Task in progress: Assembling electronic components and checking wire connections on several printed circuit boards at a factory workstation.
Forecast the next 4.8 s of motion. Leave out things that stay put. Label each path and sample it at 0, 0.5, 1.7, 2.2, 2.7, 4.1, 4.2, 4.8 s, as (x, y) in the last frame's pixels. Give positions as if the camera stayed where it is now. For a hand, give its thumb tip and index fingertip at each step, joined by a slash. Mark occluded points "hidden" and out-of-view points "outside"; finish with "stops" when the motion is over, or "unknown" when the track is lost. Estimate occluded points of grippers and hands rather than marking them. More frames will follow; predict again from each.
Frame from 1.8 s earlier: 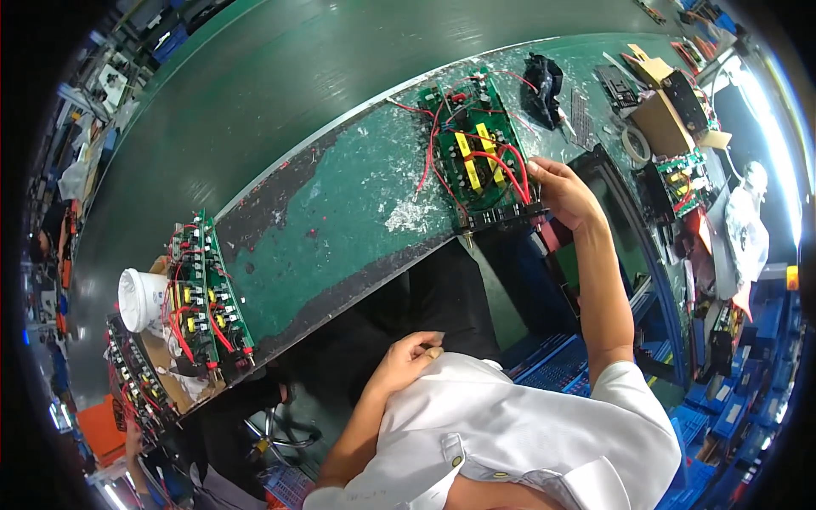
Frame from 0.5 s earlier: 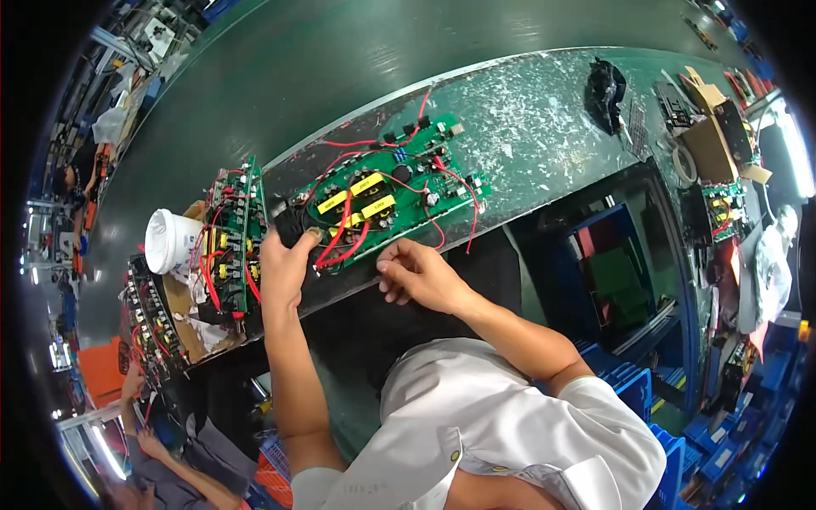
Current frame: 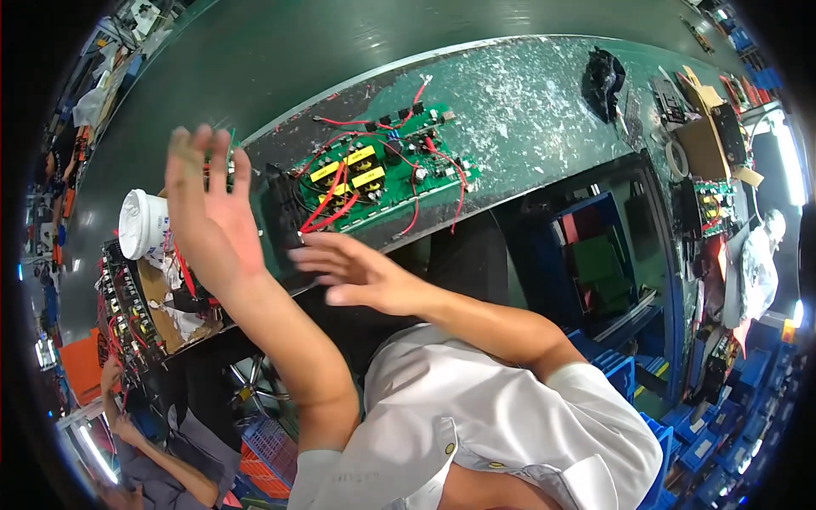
black vented end panel: (671, 102) (671, 102) (662, 92) (486, 126) (463, 186) (468, 100) (463, 98) (468, 93)
left hand: (200, 162)/(196, 134) (94, 100)/(106, 81) (297, 133)/(294, 117) (378, 171)/(368, 133) (430, 224)/(408, 177) (426, 113)/(427, 101) (423, 111)/(424, 100) (423, 104)/(427, 94)
right hand: (329, 300)/(307, 242) (297, 328)/(270, 370) (654, 83)/(659, 78) (535, 129)/(466, 114) (489, 214)/(458, 165) (469, 92)/(451, 91) (462, 89)/(442, 90) (462, 86)/(447, 84)

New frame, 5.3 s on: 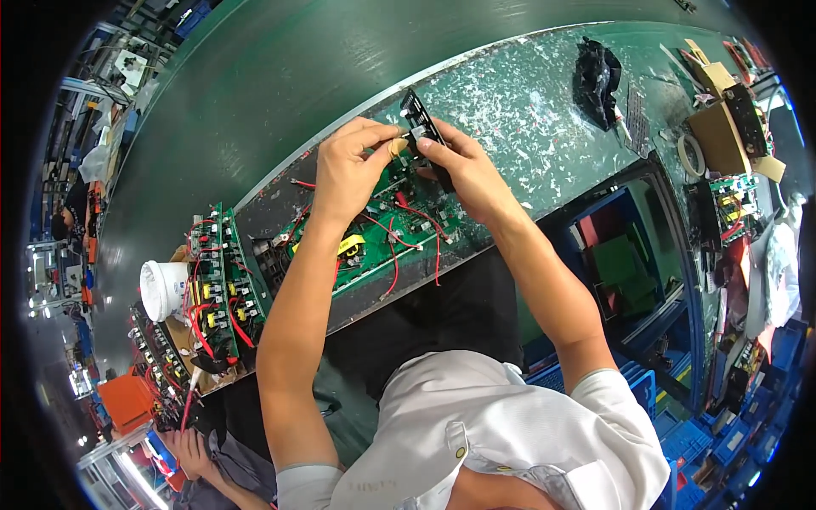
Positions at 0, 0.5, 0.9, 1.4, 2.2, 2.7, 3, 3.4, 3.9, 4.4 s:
black vented end panel: (427, 139) (428, 153) (432, 143) (430, 143) (426, 141) (443, 151) stops
left hand: (398, 144)/(396, 131) (405, 152)/(403, 143) (316, 159)/(291, 163) (392, 167)/(394, 149) (388, 169)/(389, 149) (355, 256)/(357, 246) (348, 304)/(353, 286) (351, 299)/(345, 279) (330, 228)/(330, 205) (356, 195)/(356, 189)
right hand: (420, 139)/(412, 122) (417, 155)/(426, 113) (421, 150)/(425, 119) (419, 147)/(416, 123) (418, 146)/(426, 117) (448, 256)/(434, 244) (420, 289)/(408, 277) (413, 278)/(415, 273) (428, 262)/(423, 250) (422, 267)/(421, 256)

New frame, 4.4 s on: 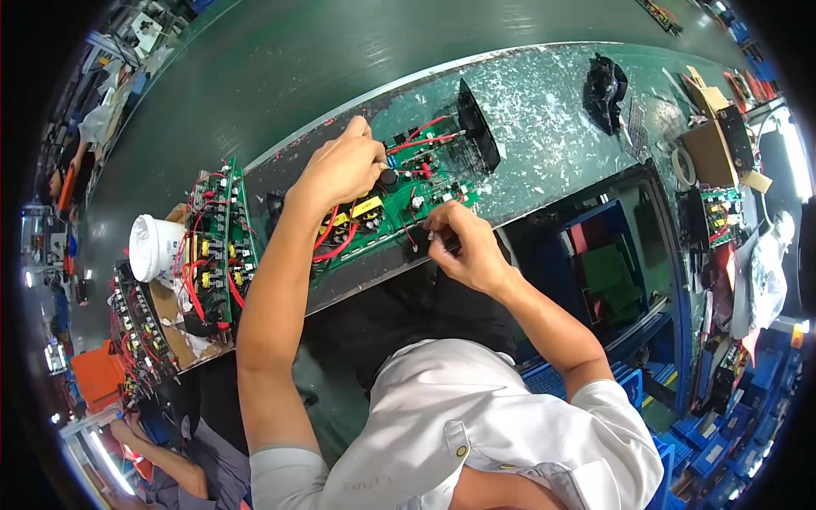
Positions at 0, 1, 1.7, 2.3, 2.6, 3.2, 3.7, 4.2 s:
left hand: (376, 166)/(375, 161) (328, 231)/(337, 204) (355, 235)/(350, 205) (362, 217)/(359, 193) (413, 175)/(420, 144) (442, 170)/(444, 164) (440, 172)/(447, 159) (420, 153)/(420, 145)
right hand: (436, 241)/(438, 228) (419, 217)/(408, 208) (429, 213)/(423, 203) (437, 215)/(429, 209) (429, 162)/(423, 149) (459, 162)/(453, 156) (456, 160)/(457, 171) (514, 143)/(513, 136)

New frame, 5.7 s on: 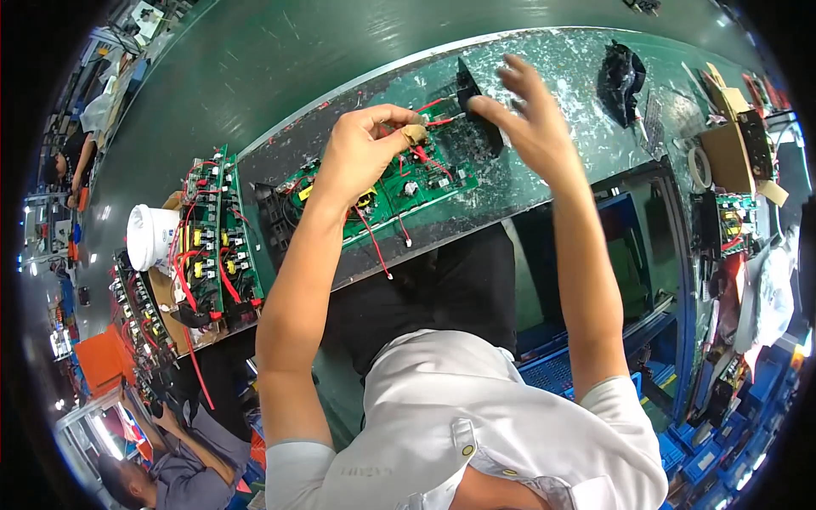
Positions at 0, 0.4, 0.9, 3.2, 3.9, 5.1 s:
black vented end panel: (479, 108) (446, 131) (447, 131) (461, 143) stops
left hand: (419, 132)/(419, 121) (413, 126)/(415, 114) (414, 128)/(413, 115) (357, 172)/(362, 148) (354, 168)/(359, 142) (412, 179)/(403, 130)
right hand: (485, 105)/(496, 73) (450, 145)/(438, 101) (452, 143)/(440, 106) (625, 324)/(587, 266) (652, 343)/(624, 290) (441, 176)/(441, 169)

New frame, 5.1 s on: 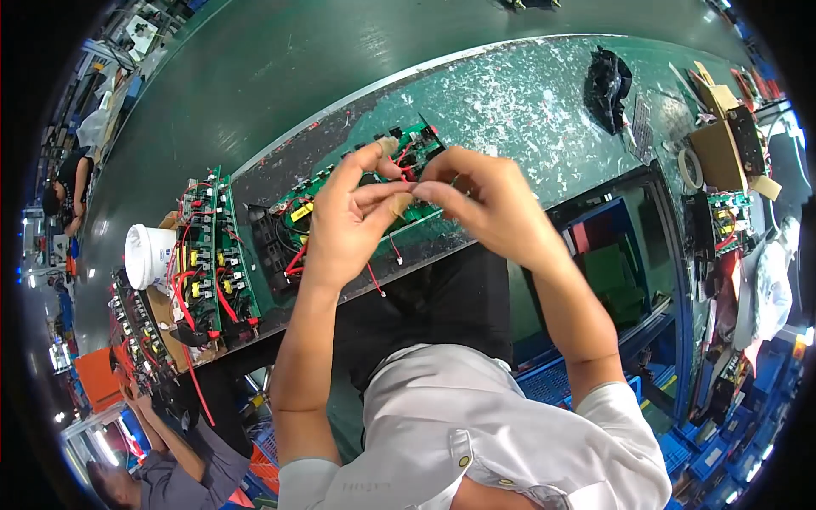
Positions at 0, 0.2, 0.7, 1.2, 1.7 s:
right hand: (429, 192)/(429, 185) (419, 322)/(392, 280) (590, 393)/(579, 362) (528, 344)/(521, 314) (419, 188)/(427, 183)

